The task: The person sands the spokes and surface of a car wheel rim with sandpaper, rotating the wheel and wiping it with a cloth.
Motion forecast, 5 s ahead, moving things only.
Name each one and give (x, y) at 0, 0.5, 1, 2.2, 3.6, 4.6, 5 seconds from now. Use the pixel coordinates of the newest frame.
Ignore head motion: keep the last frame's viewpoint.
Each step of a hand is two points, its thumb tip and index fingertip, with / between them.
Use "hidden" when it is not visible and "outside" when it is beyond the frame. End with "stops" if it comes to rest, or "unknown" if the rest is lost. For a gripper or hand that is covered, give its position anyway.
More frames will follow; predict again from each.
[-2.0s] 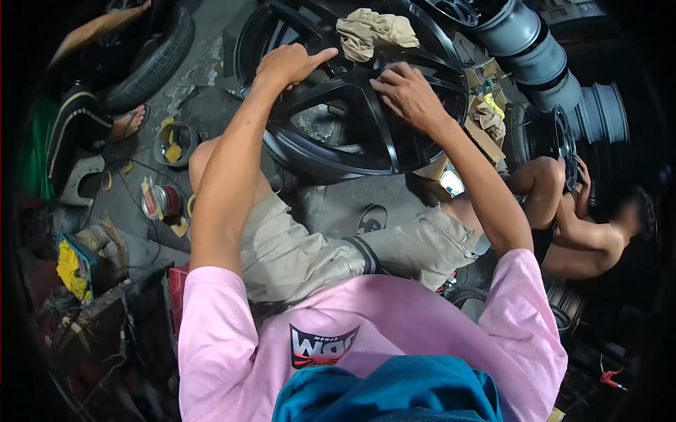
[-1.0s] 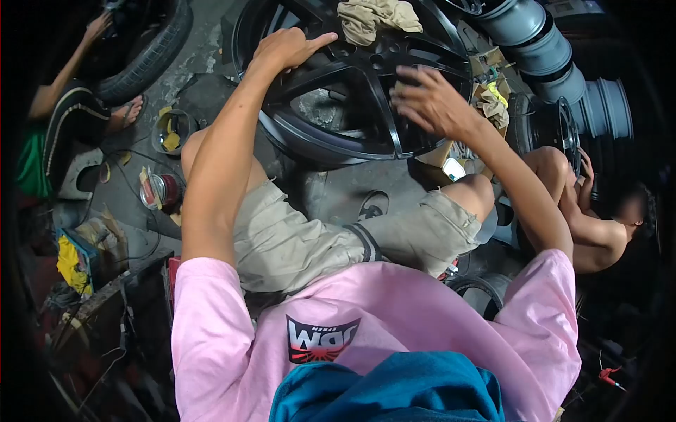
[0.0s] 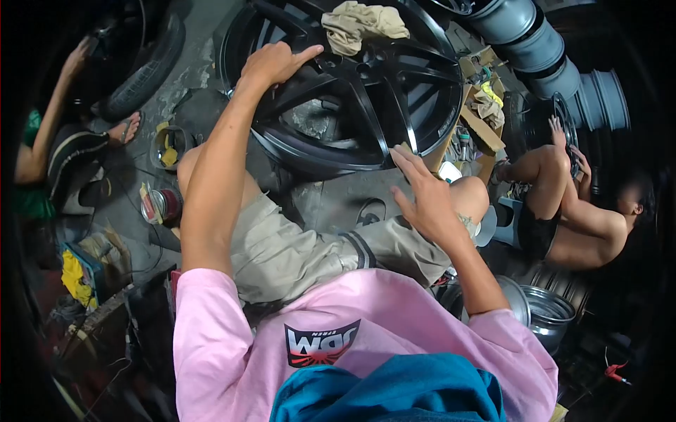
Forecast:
small sandpaper piece: (402, 152) (397, 155) (397, 145) (378, 103) (451, 158) (404, 92) (389, 72)
left hand: (321, 49)/(277, 74) (324, 49)/(280, 78) (322, 52)/(279, 72) (318, 51)/(271, 48) (320, 52)/(276, 57) (323, 51)/(277, 60) (322, 52)/(280, 64)
right hand: (395, 189)/(395, 152) (405, 186)/(401, 152) (397, 171)/(390, 145) (377, 107)/(377, 99) (441, 185)/(449, 165) (400, 110)/(399, 95) (387, 86)/(388, 77)

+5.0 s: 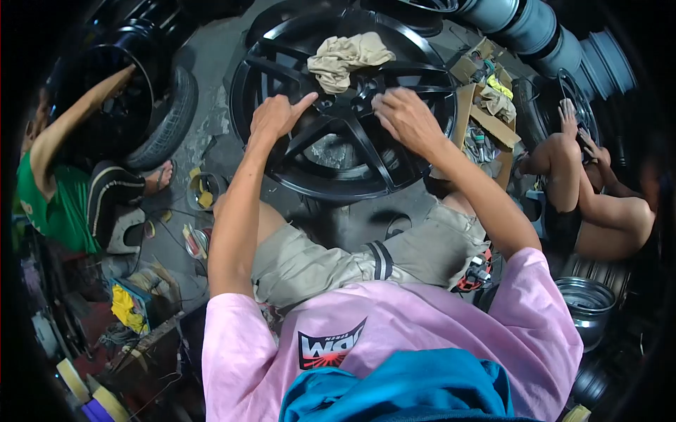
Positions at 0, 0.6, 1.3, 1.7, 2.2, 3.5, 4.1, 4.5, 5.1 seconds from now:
small sandpaper piece: (377, 102) (373, 92) (419, 90) (443, 88) (386, 122) (439, 134) (443, 102) (447, 114) (454, 110)
right hand: (378, 116)/(378, 107) (379, 103)/(377, 96) (428, 103)/(421, 90) (441, 97)/(440, 87) (390, 141)/(387, 126) (425, 164)/(424, 156) (441, 118)/(440, 111) (441, 126)/(441, 119) (445, 121)/(447, 110)

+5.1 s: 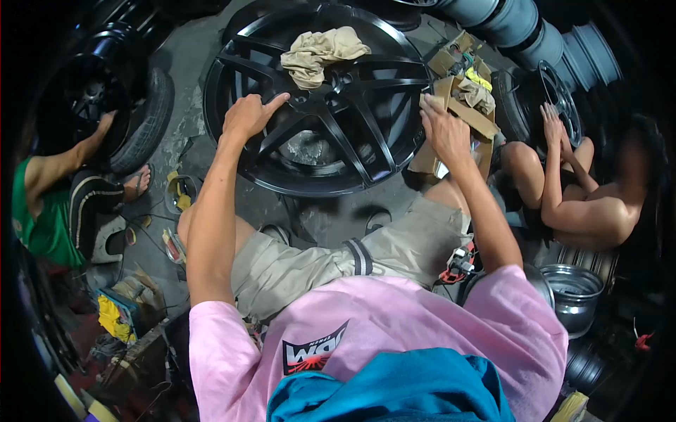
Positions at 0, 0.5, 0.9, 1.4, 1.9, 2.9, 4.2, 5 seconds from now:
small sandpaper piece: (431, 102) (429, 89) (426, 133) (429, 117) (372, 105) (355, 107) (319, 97) (299, 89)
left hand: (289, 97)/(255, 106) (288, 100)/(259, 103) (288, 96)/(256, 109) (287, 98)/(254, 108) (287, 96)/(253, 104) (281, 77)/(259, 78) (229, 75)/(207, 83) (228, 74)/(208, 83)
right hand: (422, 113)/(423, 103) (432, 99)/(431, 91) (424, 148)/(425, 133) (427, 130)/(426, 117) (372, 106)/(371, 105) (353, 98)/(353, 95) (346, 108)/(317, 97) (310, 98)/(297, 89)

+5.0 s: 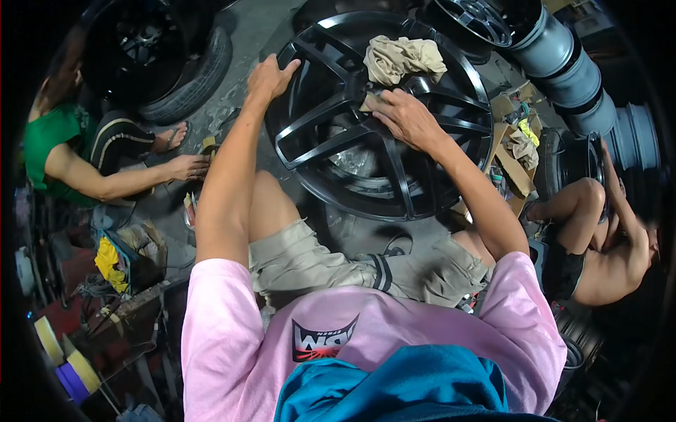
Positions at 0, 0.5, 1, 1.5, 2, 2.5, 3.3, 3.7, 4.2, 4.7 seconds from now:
black alloy wheel rim: (378, 112) (380, 111) (380, 111) (381, 110) (380, 113) (381, 110) (382, 110) (394, 118) (391, 120) (386, 121)
small sandpaper piece: (371, 102) (369, 95) (407, 101) (437, 90) (423, 92) (406, 84) (502, 170) (502, 150) (480, 156) (456, 162)
left hand: (300, 62)/(275, 63) (298, 60)/(274, 60) (300, 60)/(272, 59) (299, 60)/(273, 59) (298, 60)/(273, 61) (297, 59)/(272, 61) (275, 51)/(267, 64) (266, 88)/(259, 108) (286, 141)/(304, 172) (275, 85)/(268, 112)
right hand: (379, 115)/(368, 102) (374, 111)/(363, 97) (410, 114)/(408, 102) (441, 103)/(437, 91) (434, 105)/(422, 89) (410, 96)/(407, 86) (504, 175)/(505, 172) (502, 149)/(503, 143) (458, 112)/(460, 117) (449, 161)/(449, 153)

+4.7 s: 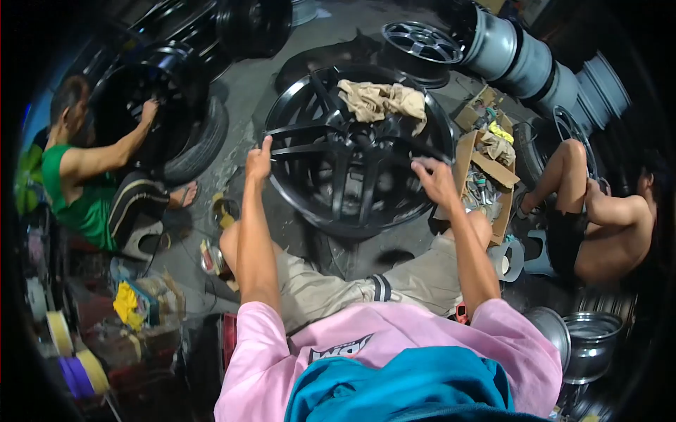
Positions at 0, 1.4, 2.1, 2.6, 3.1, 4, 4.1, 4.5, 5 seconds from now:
small sandpaper piece: (423, 165) (425, 192) (426, 191) (408, 191) (394, 144) (377, 144) (385, 145) (398, 161) (449, 189)
left hand: (269, 136)/(267, 160) (268, 117)/(257, 122) (274, 120)/(259, 125) (270, 122)/(261, 126) (271, 121)/(263, 126) (273, 121)/(260, 126) (272, 120)/(263, 126) (278, 124)/(268, 127) (268, 122)/(258, 121)
right hand: (416, 164)/(415, 160) (428, 205)/(421, 195) (432, 210)/(425, 191) (415, 204)/(410, 192) (398, 137)/(395, 133) (390, 165)/(374, 151) (394, 166)/(379, 153) (409, 175)/(397, 166) (452, 203)/(447, 188)

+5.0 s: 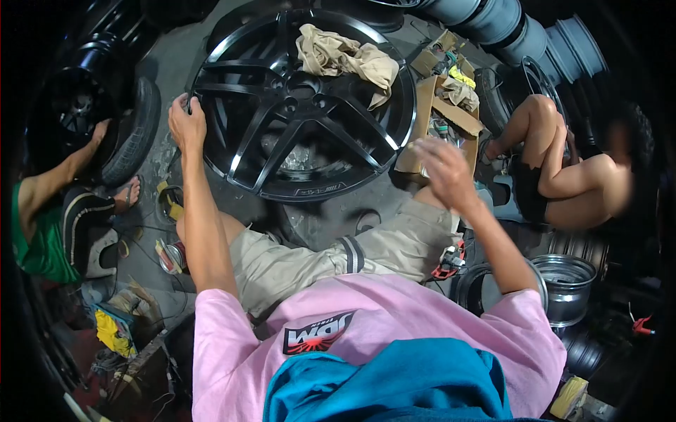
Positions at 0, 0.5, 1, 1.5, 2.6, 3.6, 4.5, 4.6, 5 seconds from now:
small sandpaper piece: (418, 150) (390, 156) (410, 119) (412, 93) (199, 116) (300, 185) (159, 261) (163, 254) hidden
beige cloth rag: (348, 59) (348, 59) (348, 59) (348, 59) (348, 59) (348, 59) (303, 136) (314, 152) (332, 212)
left hand: (196, 96)/(186, 97) (332, 190)/(316, 174) (325, 198)/(307, 178) (300, 216)/(290, 186) (286, 231)/(252, 194) (299, 202)/(290, 201) (166, 266)/(170, 271) (185, 260)/(186, 265) (165, 230)/(155, 227)
right hand: (423, 165)/(417, 149) (394, 174)/(391, 156) (410, 133)/(410, 121) (414, 102)/(416, 94) (205, 127)/(197, 119) (309, 165)/(308, 182) (301, 190)/(309, 179) (304, 219)/(312, 205) (348, 210)/(335, 217)

